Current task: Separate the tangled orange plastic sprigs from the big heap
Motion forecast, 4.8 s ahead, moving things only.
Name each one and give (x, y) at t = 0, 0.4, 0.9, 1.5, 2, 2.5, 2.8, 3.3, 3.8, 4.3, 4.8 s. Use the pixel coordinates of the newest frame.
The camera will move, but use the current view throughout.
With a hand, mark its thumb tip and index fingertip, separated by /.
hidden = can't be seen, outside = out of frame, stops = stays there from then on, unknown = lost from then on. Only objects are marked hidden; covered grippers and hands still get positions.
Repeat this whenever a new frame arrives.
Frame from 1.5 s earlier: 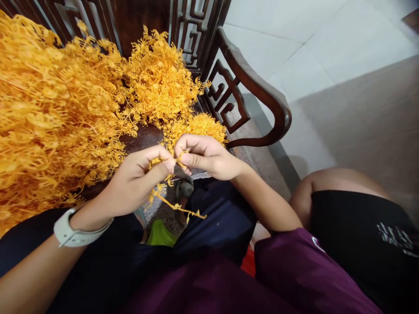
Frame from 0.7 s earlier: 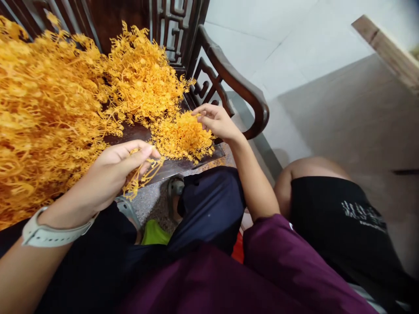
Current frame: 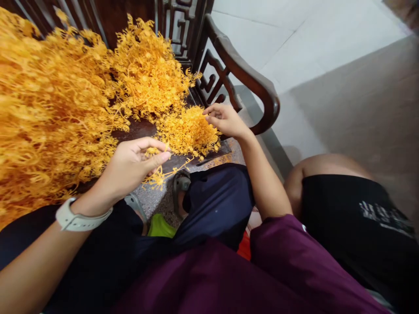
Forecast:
orange plastic sprig: (158, 173) (160, 176) (159, 182) (157, 174) (161, 176) (152, 157) (150, 158) (154, 153) (153, 157) (153, 157) (139, 158)
left hand: (174, 156)/(169, 154) (175, 162)/(171, 156) (174, 168)/(163, 145) (164, 164)/(164, 180) (168, 158)/(171, 166) (163, 137)/(160, 145) (152, 133)/(154, 135) (151, 131)/(153, 132) (166, 146)/(157, 146) (176, 167)/(153, 176) (153, 144)/(156, 146)
right hand: (204, 119)/(203, 117) (165, 157)/(166, 147) (159, 167)/(156, 161) (163, 153)/(173, 158) (202, 104)/(203, 105) (215, 119)/(213, 114) (212, 112)/(213, 111) (162, 156)/(167, 150) (161, 141)/(168, 139) (168, 166)/(172, 165) (186, 127)/(191, 125)

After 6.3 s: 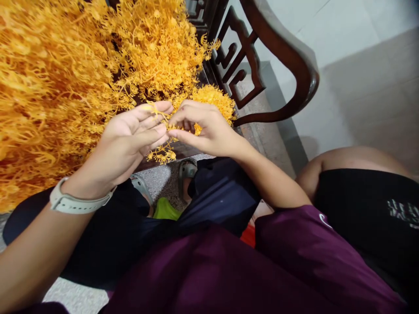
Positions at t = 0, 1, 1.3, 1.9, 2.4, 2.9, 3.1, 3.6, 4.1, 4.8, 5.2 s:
orange plastic sprig: (162, 138) (160, 149) (163, 149) (141, 136) (157, 136) (169, 128) (194, 140) (192, 139) (174, 134) (159, 150) (154, 147)
left hand: (174, 130)/(176, 107) (177, 128)/(162, 144) (174, 128)/(165, 145) (145, 100)/(144, 111) (158, 104)/(157, 112) (160, 107)/(158, 99) (176, 135)/(167, 107) (185, 129)/(171, 115) (176, 124)/(155, 114) (173, 124)/(167, 120) (173, 122)/(168, 116)
right hand: (171, 137)/(172, 133) (175, 125)/(182, 125) (164, 127)/(180, 127) (230, 101)/(233, 100) (221, 105)/(222, 107) (175, 127)/(180, 128) (187, 101)/(185, 106) (191, 97)/(183, 102) (189, 98)/(183, 71) (172, 131)/(176, 136) (169, 131)/(182, 144)

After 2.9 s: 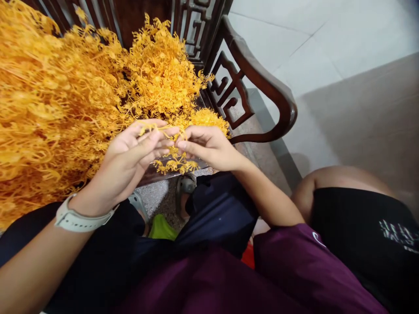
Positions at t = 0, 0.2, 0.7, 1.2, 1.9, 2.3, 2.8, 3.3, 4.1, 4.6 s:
orange plastic sprig: (172, 150) (193, 161) (192, 160) (175, 154) (162, 169) (158, 167) (161, 171) (173, 194) (161, 176) (183, 168)
left hand: (166, 134)/(163, 126) (178, 156)/(171, 132) (186, 152)/(173, 138) (178, 147)/(159, 137) (176, 147)/(170, 143) (175, 146)/(171, 140) (175, 149)/(168, 150) (187, 171)/(167, 168) (166, 137)/(157, 136) (180, 147)/(168, 146)
right hand: (177, 150)/(181, 150) (188, 130)/(186, 131) (192, 127)/(185, 127) (189, 124)/(184, 101) (174, 151)/(177, 155) (172, 153)/(183, 164) (176, 160)/(184, 166) (179, 171)/(188, 174) (168, 161)/(173, 160) (171, 161)/(170, 167)

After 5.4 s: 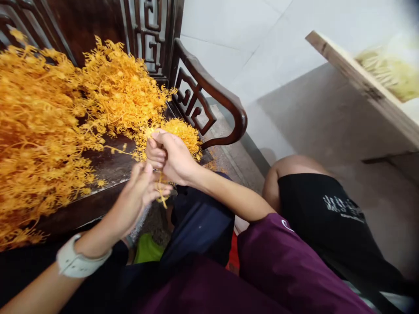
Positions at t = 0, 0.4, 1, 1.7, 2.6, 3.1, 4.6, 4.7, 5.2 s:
orange plastic sprig: (149, 166) (153, 175) (114, 172) (117, 161) (124, 198) (133, 220) (142, 192) (139, 201) (130, 236)
left hand: (158, 165)/(158, 169) (174, 184)/(174, 189) (116, 146)/(121, 153) (112, 156)/(103, 137) (148, 186)/(150, 189) (152, 185)/(140, 202) (155, 182)/(148, 196) (154, 188)/(146, 202) (152, 221)/(135, 236)
right hand: (145, 133)/(154, 149) (179, 115)/(188, 125) (189, 137)/(191, 140) (139, 137)/(148, 140) (129, 156)/(148, 153) (164, 105)/(179, 115) (127, 163)/(146, 172) (130, 166)/(151, 176) (134, 185)/(153, 191)

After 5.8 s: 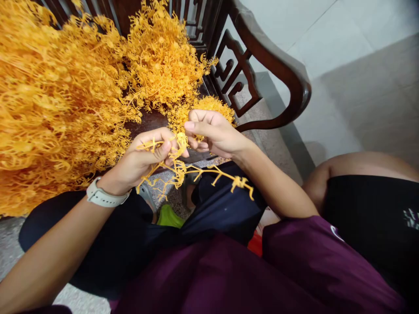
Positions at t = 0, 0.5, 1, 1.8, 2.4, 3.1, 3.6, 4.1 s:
orange plastic sprig: (180, 169) (179, 157) (177, 182) (184, 175) (188, 176) (190, 175) (190, 170) (186, 165)
left hand: (183, 145)/(173, 155) (186, 152)/(178, 161) (184, 163)/(171, 176) (182, 169)/(190, 179) (189, 155)/(186, 164) (192, 157)/(189, 165) (192, 153)/(189, 160) (185, 138)/(183, 143)
right hand: (182, 120)/(197, 128) (179, 141)/(181, 137) (188, 149)/(198, 154) (176, 115)/(189, 126) (221, 108)/(226, 108) (229, 104)/(227, 104) (232, 102)/(230, 104) (231, 105)/(227, 102)

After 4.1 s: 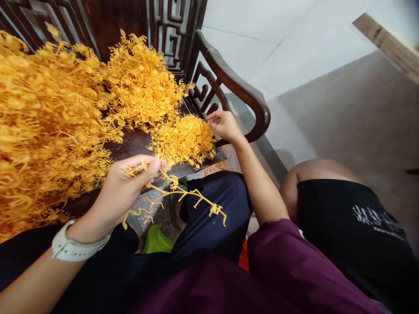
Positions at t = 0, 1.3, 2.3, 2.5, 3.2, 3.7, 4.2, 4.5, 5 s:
orange plastic sprig: (169, 188) (140, 198) (143, 184) (140, 186) (136, 189) (134, 194) (45, 178) (94, 187) (118, 196)
left hand: (166, 161)/(166, 165) (166, 163)/(155, 185) (157, 153)/(151, 153) (153, 153)/(148, 155) (157, 153)/(149, 158) (163, 166)/(152, 167) (100, 129)/(65, 128) (123, 131)/(119, 134) (143, 143)/(139, 146)
right hand: (210, 124)/(206, 121) (157, 164)/(164, 172) (154, 148)/(161, 155) (153, 151)/(164, 158) (156, 153)/(168, 160) (162, 169)/(173, 176) (205, 170)/(211, 180) (162, 151)/(177, 155) (155, 162)/(152, 157)

